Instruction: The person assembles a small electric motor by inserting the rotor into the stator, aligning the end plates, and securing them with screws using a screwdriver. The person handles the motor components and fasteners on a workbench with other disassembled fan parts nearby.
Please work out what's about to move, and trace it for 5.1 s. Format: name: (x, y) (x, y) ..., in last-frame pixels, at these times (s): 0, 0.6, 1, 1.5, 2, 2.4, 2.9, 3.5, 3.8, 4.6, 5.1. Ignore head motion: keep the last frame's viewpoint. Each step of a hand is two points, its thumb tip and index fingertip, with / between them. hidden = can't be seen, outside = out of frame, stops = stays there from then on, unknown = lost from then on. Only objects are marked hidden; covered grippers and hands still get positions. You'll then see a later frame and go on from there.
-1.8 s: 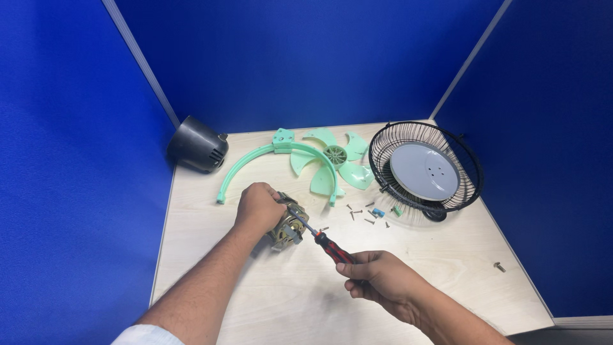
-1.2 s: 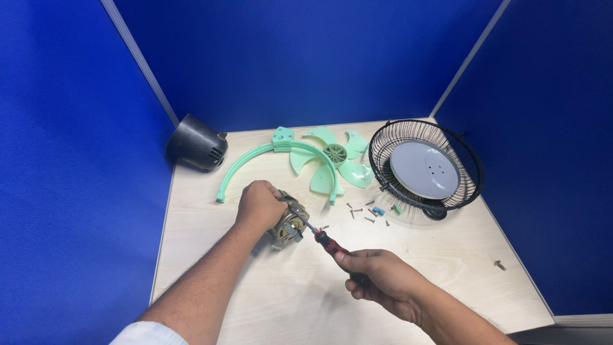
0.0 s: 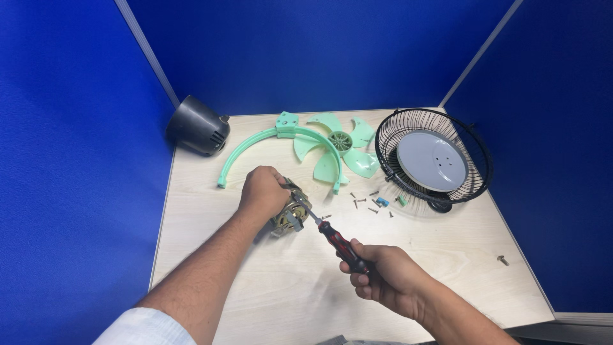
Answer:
red and black screwdriver: (335, 238) (337, 231) (337, 228) (337, 228) (333, 232) (332, 233) (345, 237) (366, 230) (357, 216) (353, 228) (353, 228)
left hand: (287, 195)/(282, 187) (287, 193)/(281, 187) (285, 192)/(280, 185) (286, 193)/(280, 185) (286, 194)/(281, 186) (286, 193)/(281, 185) (286, 191)/(282, 185) (291, 191)/(281, 185) (289, 197)/(276, 186) (279, 233)/(265, 209) (279, 235)/(263, 214)
right hand: (354, 240)/(346, 255) (340, 246)/(345, 246) (348, 233)/(340, 250) (337, 239)/(342, 249) (335, 243)/(335, 256) (335, 238)/(331, 257) (353, 248)/(349, 261) (368, 252)/(379, 244) (356, 237)/(374, 232) (404, 210)/(404, 207) (389, 207)/(385, 198)

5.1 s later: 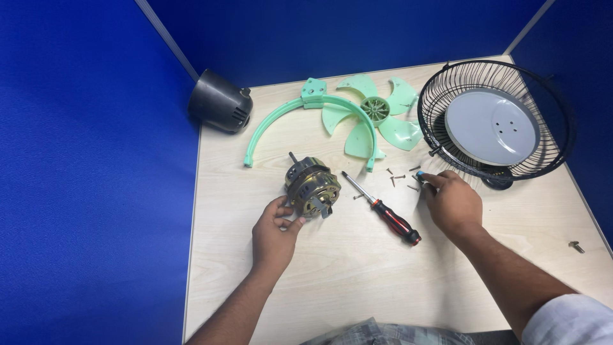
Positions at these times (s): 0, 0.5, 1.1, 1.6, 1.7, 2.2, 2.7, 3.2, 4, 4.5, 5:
small metal electric motor: (312, 188) (311, 186) (305, 189) (313, 185) (317, 183) (323, 183) (326, 184) (330, 183) (332, 188) (325, 190) (335, 177)
small metal screw: (416, 179) (419, 177) hidden hidden hidden hidden hidden hidden (372, 202) (357, 197) (340, 191)
left hand: (302, 222)/(286, 199) (301, 226)/(286, 203) (303, 223)/(300, 205) (304, 213)/(299, 196) (304, 209)/(302, 195) (309, 207)/(298, 182) (303, 202)/(294, 175) (319, 198)/(307, 182) (326, 202)/(315, 190) (322, 206)/(312, 191) (331, 191)/(321, 181)
right hand: (427, 188)/(424, 177) (422, 183)/(429, 181) (356, 197)/(355, 183) (323, 201)/(335, 167) (326, 194)/(332, 170) (344, 184)/(335, 182) (353, 191)/(335, 192) (358, 194)/(336, 194) (365, 182)/(363, 184) (336, 200)/(338, 191) (344, 191)/(343, 191)

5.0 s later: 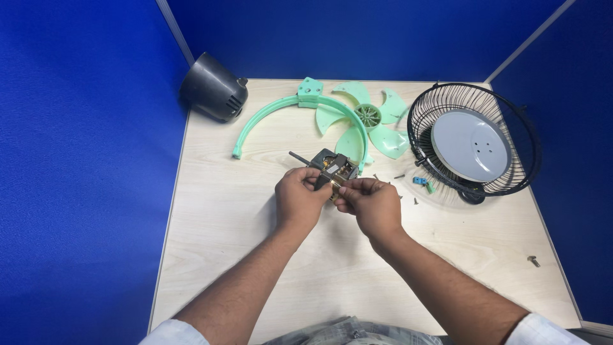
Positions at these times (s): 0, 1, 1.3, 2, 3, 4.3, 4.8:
right hand: (342, 186)/(340, 186) (345, 187)/(344, 180) (344, 190)/(343, 187) (334, 189)/(339, 184) (335, 193)/(334, 181) (342, 186)/(341, 173) (336, 189)/(336, 182)

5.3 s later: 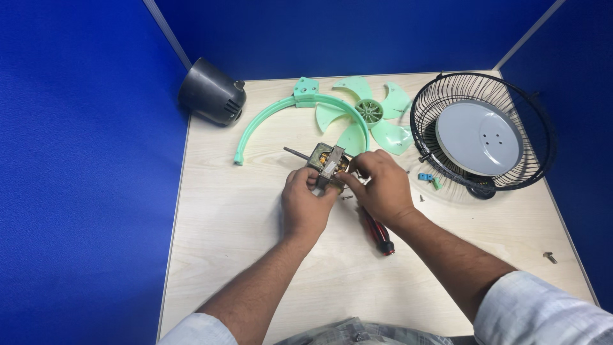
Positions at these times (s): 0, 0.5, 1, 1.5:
small metal electric motor: (330, 167) (330, 171) (334, 188) (337, 183)
left hand: (334, 188)/(317, 178) (325, 184)/(312, 176) (307, 186)/(308, 183) (312, 167)/(315, 175)
right hand: (342, 178)/(356, 175) (345, 168)/(353, 164) (339, 167)/(334, 168) (340, 154)/(334, 176)

